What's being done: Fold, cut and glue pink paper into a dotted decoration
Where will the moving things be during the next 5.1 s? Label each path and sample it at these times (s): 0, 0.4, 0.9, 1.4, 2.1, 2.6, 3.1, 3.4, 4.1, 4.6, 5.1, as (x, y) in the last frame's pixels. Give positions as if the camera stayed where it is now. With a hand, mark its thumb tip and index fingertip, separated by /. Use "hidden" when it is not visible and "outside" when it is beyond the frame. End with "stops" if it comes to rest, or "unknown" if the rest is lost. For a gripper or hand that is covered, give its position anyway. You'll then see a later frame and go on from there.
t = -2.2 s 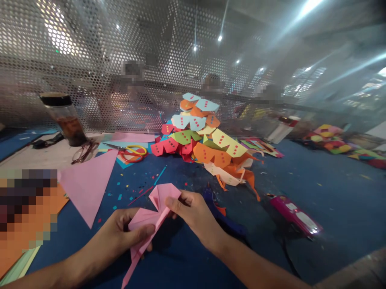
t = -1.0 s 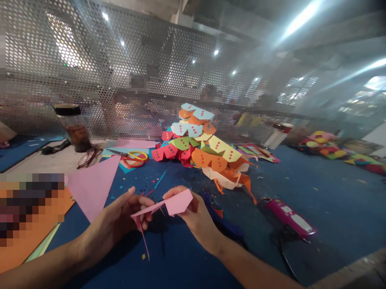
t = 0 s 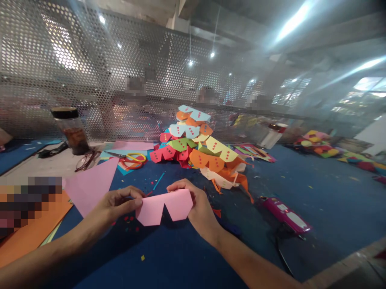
pink folded paper glasses: (164, 201) (155, 188) (150, 181) (142, 177) (132, 178) (134, 180) (134, 180) (136, 184) (138, 188) stops
blue hot glue gun: (218, 215) (218, 215) (212, 218) (242, 214) (190, 174) (183, 192) (183, 194) (183, 198) (175, 203) stops
left hand: (145, 197)/(140, 209) (137, 189)/(132, 197) (132, 184)/(127, 191) (127, 180)/(120, 188) (116, 181)/(114, 187) (118, 183)/(115, 190) (117, 183)/(114, 190) (118, 186)/(116, 197) (122, 188)/(119, 201) stops
right hand: (177, 200)/(169, 192) (197, 176)/(194, 170) (225, 231)/(221, 219) (243, 227)/(238, 218) (183, 184)/(181, 182) (176, 200)/(173, 200) (174, 201)/(176, 205) (174, 204)/(179, 211) (170, 208)/(179, 213) stops

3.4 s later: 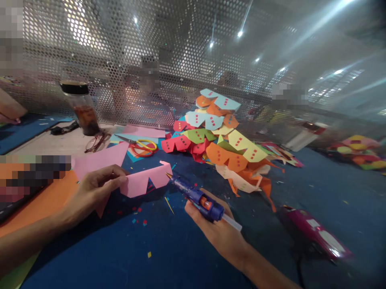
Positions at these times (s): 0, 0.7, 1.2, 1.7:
blue hot glue gun: (201, 201) (192, 205) (189, 204) (188, 204)
right hand: (188, 204)/(193, 212) (183, 208)/(193, 216) stops

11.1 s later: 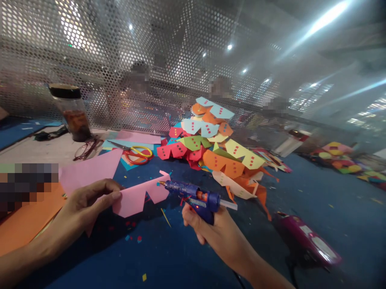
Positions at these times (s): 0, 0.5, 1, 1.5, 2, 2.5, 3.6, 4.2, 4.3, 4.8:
pink folded paper glasses: (142, 191) (142, 192) (142, 193) (142, 192) (143, 191) (143, 191) (154, 220) (142, 205) (141, 202) (139, 201)
blue hot glue gun: (195, 196) (193, 201) (194, 205) (196, 206) (196, 206) (194, 205) (195, 196) (199, 207) (192, 211) (192, 212)
left hand: (122, 192)/(117, 202) (122, 193)/(118, 205) (121, 194)/(117, 205) (122, 193)/(116, 205) (122, 192)/(117, 205) (122, 193)/(117, 205) (137, 212)/(128, 228) (140, 200)/(134, 210) (139, 199)/(134, 207) (136, 197)/(131, 206)
right hand: (183, 207)/(185, 219) (181, 213)/(183, 219) (181, 215)/(181, 218) (182, 216)/(183, 220) (182, 217)/(184, 218) (182, 218)/(184, 221) (181, 208)/(177, 204) (184, 216)/(182, 216) (180, 221)/(181, 225) (181, 223)/(183, 228)

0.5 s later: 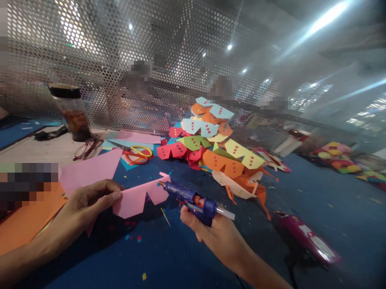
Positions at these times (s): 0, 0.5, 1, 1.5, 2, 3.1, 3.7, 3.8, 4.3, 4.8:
pink folded paper glasses: (142, 192) (142, 192) (142, 191) (143, 191) (143, 190) (154, 219) (142, 204) (140, 202) stops
blue hot glue gun: (192, 201) (194, 204) (195, 205) (196, 206) (194, 204) (195, 196) (199, 207) (192, 210) stops
left hand: (122, 193)/(118, 205) (121, 193)/(117, 205) (122, 192)/(116, 205) (122, 191)/(117, 205) (122, 193)/(117, 205) (137, 212)/(128, 228) (140, 200)/(134, 210) (139, 198)/(133, 207) stops
right hand: (181, 212)/(183, 218) (180, 214)/(181, 217) (182, 215)/(183, 219) (181, 216)/(183, 217) (182, 217)/(184, 221) (180, 207)/(176, 204) (184, 215)/(182, 216) (180, 220)/(181, 224) (180, 222)/(183, 228) (180, 222)/(182, 231)

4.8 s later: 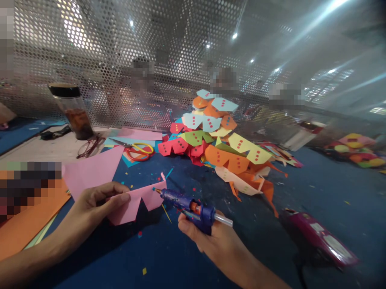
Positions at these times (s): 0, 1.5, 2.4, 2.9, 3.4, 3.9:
blue hot glue gun: (190, 208) (189, 215) (188, 216) stops
left hand: (136, 194)/(131, 204) (129, 192)/(127, 201) stops
right hand: (179, 219)/(183, 228) (178, 224)/(184, 232) (181, 227)/(187, 232) stops

